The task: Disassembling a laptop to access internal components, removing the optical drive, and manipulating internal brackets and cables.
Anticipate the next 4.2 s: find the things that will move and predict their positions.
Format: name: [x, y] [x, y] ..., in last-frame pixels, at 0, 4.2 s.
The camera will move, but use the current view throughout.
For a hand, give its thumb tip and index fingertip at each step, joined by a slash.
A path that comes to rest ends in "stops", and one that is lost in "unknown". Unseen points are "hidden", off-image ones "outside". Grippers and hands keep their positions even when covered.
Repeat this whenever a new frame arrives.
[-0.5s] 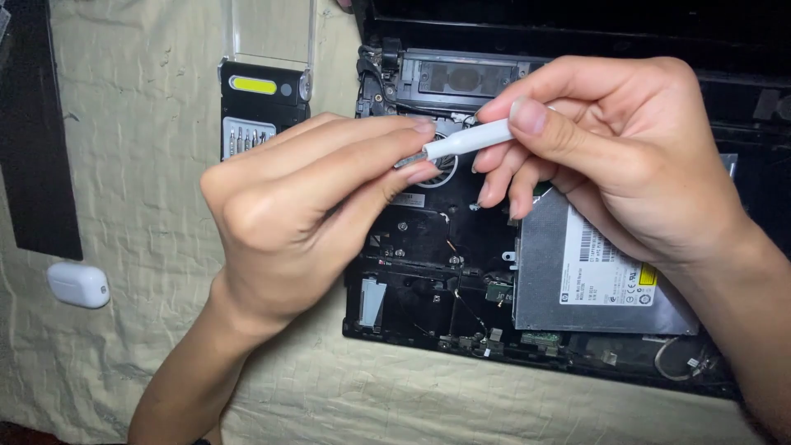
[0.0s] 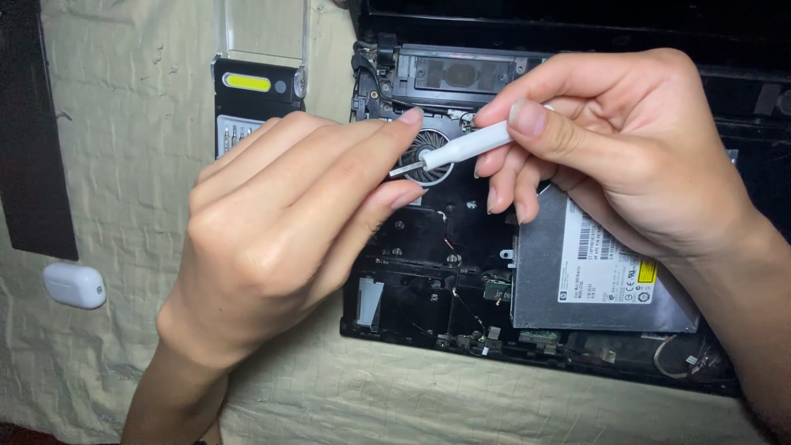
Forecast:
left hand: [415, 177]/[412, 127] [407, 94]/[401, 30]

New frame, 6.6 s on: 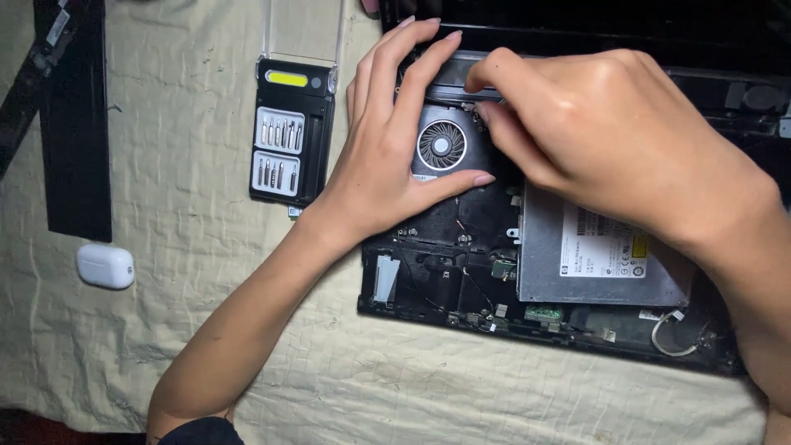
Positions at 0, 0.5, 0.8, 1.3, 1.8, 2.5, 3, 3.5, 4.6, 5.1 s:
left hand: [499, 174]/[452, 39] [499, 170]/[453, 37] [499, 163]/[454, 36] [500, 167]/[452, 51] [496, 158]/[468, 128] [491, 160]/[468, 127] [492, 163]/[472, 123] [489, 154]/[466, 144] [491, 160]/[465, 147] [490, 163]/[467, 136]
right hand: [495, 105]/[501, 89] [496, 109]/[505, 102] [470, 117]/[517, 125] [494, 114]/[473, 91] [484, 93]/[490, 86] [478, 104]/[499, 93] [487, 97]/[506, 93] [519, 131]/[473, 118] [471, 115]/[501, 109] [476, 103]/[499, 100]

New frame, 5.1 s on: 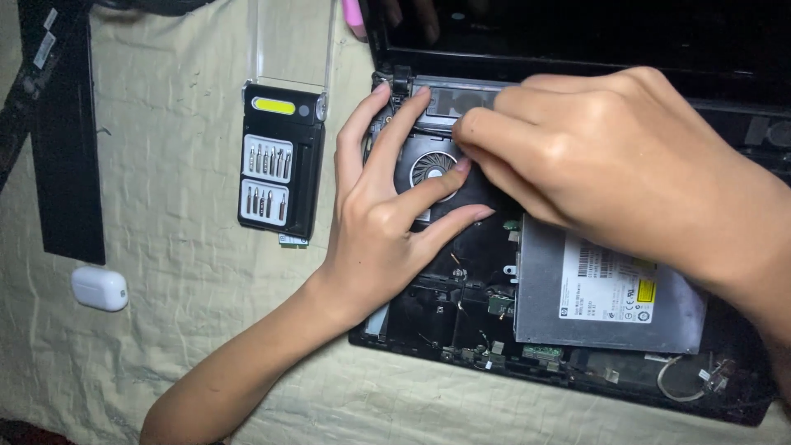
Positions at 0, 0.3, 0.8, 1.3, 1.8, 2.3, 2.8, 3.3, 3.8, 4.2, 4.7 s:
right hand: [473, 143]/[498, 140] [475, 131]/[515, 139] [476, 125]/[494, 123] [477, 130]/[503, 133] [476, 130]/[511, 140] [477, 130]/[512, 146] [490, 145]/[498, 146] [482, 139]/[488, 133] [480, 137]/[490, 127] [481, 143]/[497, 141] [494, 137]/[500, 148]

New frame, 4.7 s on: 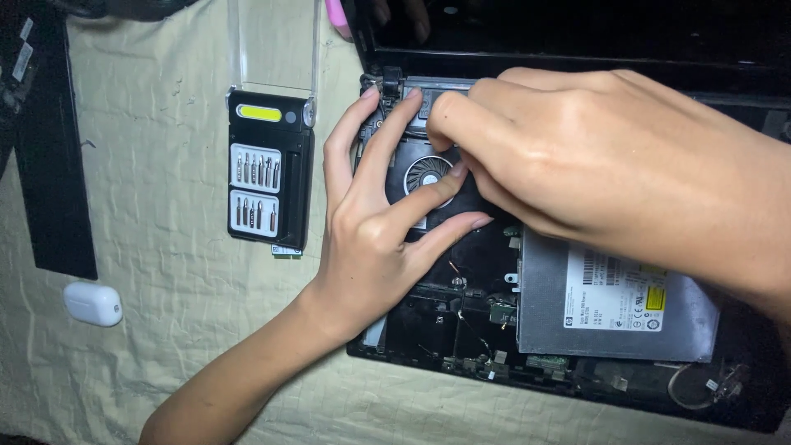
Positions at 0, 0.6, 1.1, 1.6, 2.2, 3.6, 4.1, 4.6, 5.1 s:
white-handled screwdriver: hidden hidden hidden [540, 133] [528, 148] [550, 162] [535, 159] [541, 153] [524, 151]
left hand: [488, 210]/[463, 173] [490, 210]/[464, 175] [490, 212]/[464, 175] [487, 211]/[464, 174] [496, 200]/[461, 151] [482, 206]/[461, 173] [477, 203]/[455, 174] [479, 204]/[454, 177] [471, 199]/[454, 171]
right hand: [486, 142]/[492, 153] [485, 145]/[489, 151] [486, 142]/[478, 135] [508, 143]/[505, 123] [522, 152]/[509, 139] [541, 169]/[514, 152] [534, 164]/[503, 145] [531, 161]/[500, 148] [520, 151]/[493, 145]

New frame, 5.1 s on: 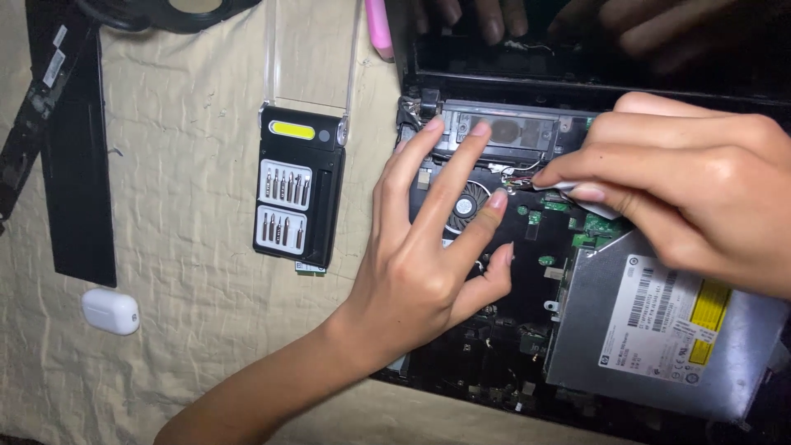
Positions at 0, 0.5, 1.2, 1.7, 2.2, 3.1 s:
white-handled screwdriver: [571, 187] hidden hidden hidden outside outside
silver optical drive: [660, 319] [660, 319] [660, 319] [660, 319] [679, 311] [696, 334]
left hand: [511, 231]/[497, 204] [507, 230]/[498, 206] [500, 233]/[505, 214] [536, 257]/[512, 190] [662, 429]/[674, 300] outside/[676, 399]
right hand: [567, 186]/[537, 178] [557, 175]/[586, 197] [555, 219]/[570, 224] unknown

